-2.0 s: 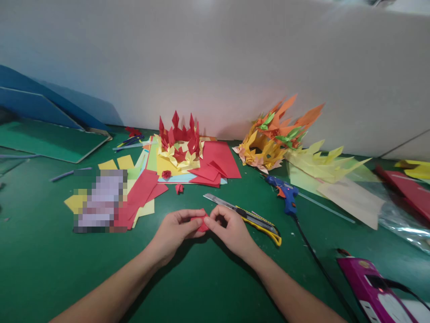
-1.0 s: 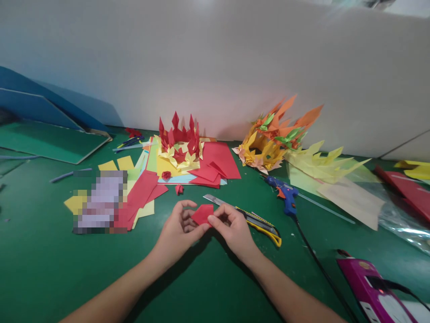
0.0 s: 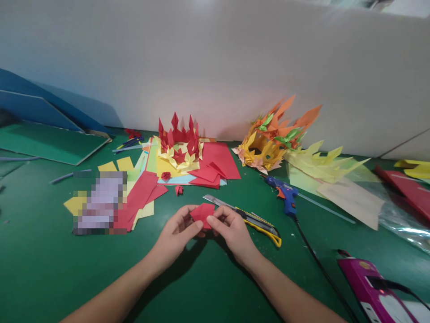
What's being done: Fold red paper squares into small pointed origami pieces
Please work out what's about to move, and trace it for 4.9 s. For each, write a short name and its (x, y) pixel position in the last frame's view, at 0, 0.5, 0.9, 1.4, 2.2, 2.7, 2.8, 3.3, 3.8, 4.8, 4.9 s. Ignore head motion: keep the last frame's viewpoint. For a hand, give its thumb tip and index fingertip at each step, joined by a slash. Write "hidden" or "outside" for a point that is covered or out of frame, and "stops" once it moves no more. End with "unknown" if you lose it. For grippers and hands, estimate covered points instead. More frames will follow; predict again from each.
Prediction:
small folded red paper: (203, 215) (199, 215) (199, 219) (198, 218) (201, 219) (201, 223) (201, 226) (198, 225) (204, 220) (203, 227) (203, 227)
left hand: (209, 221)/(204, 212) (203, 214)/(190, 205) (204, 216)/(198, 208) (203, 213)/(200, 201) (204, 220)/(201, 211) (206, 223)/(202, 216) (208, 224)/(202, 218) (204, 220)/(193, 208) (207, 220)/(197, 204) (200, 217)/(198, 213) (200, 217)/(198, 213)
right hand: (206, 218)/(215, 224) (200, 231)/(210, 219) (206, 225)/(202, 212) (205, 222)/(203, 217) (209, 215)/(209, 218) (209, 218)/(210, 222) (210, 219)/(210, 223) (207, 220)/(213, 217) (212, 215)/(215, 214) (200, 235)/(198, 227) (200, 235)/(199, 226)

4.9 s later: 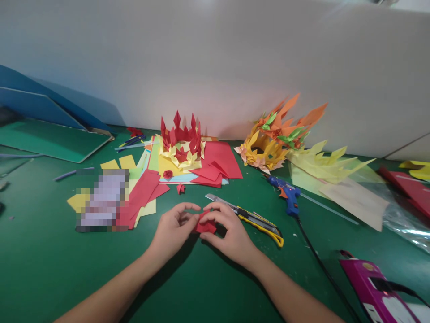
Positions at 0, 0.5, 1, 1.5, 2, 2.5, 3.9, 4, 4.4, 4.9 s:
small folded red paper: (204, 225) (204, 227) (205, 228) (209, 225) (211, 223) (212, 222) (202, 215) stops
left hand: (201, 216)/(199, 212) (202, 218)/(199, 212) (202, 219)/(197, 212) (207, 222)/(204, 214) (211, 222)/(207, 212) (211, 223)/(206, 213) (208, 215)/(205, 217) stops
right hand: (201, 233)/(200, 225) (201, 235)/(199, 226) (203, 236)/(200, 228) (206, 227)/(205, 228) (209, 220)/(209, 223) (208, 220)/(210, 220) (207, 221)/(202, 221) (206, 221)/(202, 221) (206, 222)/(203, 224) (207, 225)/(204, 225)

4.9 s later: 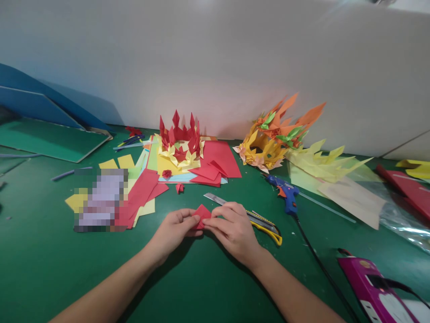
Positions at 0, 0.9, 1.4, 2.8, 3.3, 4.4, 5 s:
right hand: (206, 224)/(203, 224) (211, 218)/(212, 224) (211, 218)/(212, 210) (208, 219)/(205, 223) (202, 224)/(206, 218) (213, 213)/(213, 219) (211, 216)/(213, 221)

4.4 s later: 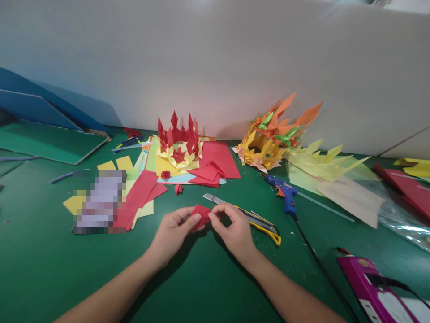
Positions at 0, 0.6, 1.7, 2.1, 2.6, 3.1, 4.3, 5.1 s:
small folded red paper: (201, 215) (199, 218) (196, 220) (194, 216) (196, 224) (196, 229) (200, 224) (200, 223)
left hand: (207, 215)/(207, 213) (208, 220)/(206, 218) (207, 219)/(202, 220) (202, 212)/(198, 209) (202, 215)/(198, 212) (204, 223)/(205, 216) (203, 213)/(206, 226) (210, 227)/(213, 218)
right hand: (212, 213)/(212, 220) (210, 217)/(211, 221) (203, 222)/(207, 223) (212, 214)/(206, 210) (203, 226)/(195, 228) (198, 234)/(195, 232) (202, 228)/(199, 230) (204, 225)/(204, 228)

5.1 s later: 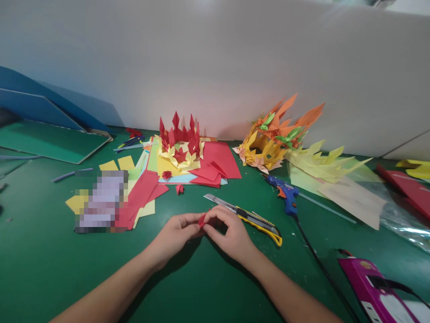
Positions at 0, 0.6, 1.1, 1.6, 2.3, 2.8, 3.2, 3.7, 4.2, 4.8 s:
small folded red paper: (202, 223) (205, 225) (211, 227) (204, 214) (199, 216) (200, 217) (200, 217) (202, 216) (204, 220) (205, 215)
left hand: (212, 227)/(214, 218) (212, 225)/(219, 218) (216, 229)/(218, 225) (206, 211)/(204, 214) (207, 214)/(203, 211) (206, 216)/(206, 219) (206, 215)/(205, 219) (213, 223)/(213, 214) (213, 223)/(213, 219) (205, 216)/(208, 216)
right hand: (206, 225)/(205, 228) (205, 221)/(207, 223) (205, 223)/(211, 222) (215, 213)/(212, 199) (209, 223)/(197, 225) (204, 224)/(198, 227) (205, 223)/(200, 226) (209, 218)/(208, 224) (209, 216)/(209, 224) (208, 218)/(211, 218)

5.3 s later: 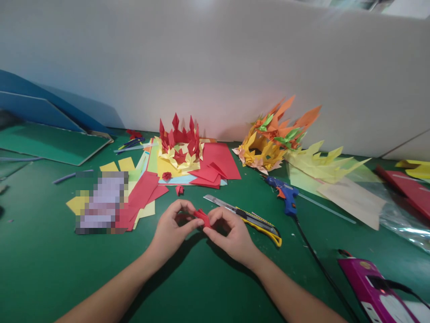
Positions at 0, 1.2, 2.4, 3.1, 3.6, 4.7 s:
left hand: (203, 219)/(194, 213) (209, 225)/(206, 220) (204, 221)/(201, 218) (205, 215)/(202, 215) (207, 219)/(201, 222) (201, 212)/(199, 207)
right hand: (206, 228)/(211, 229) (202, 234)/(210, 226) (206, 218)/(209, 220) (206, 220)/(209, 223) (206, 221)/(211, 217) (207, 221)/(201, 218)

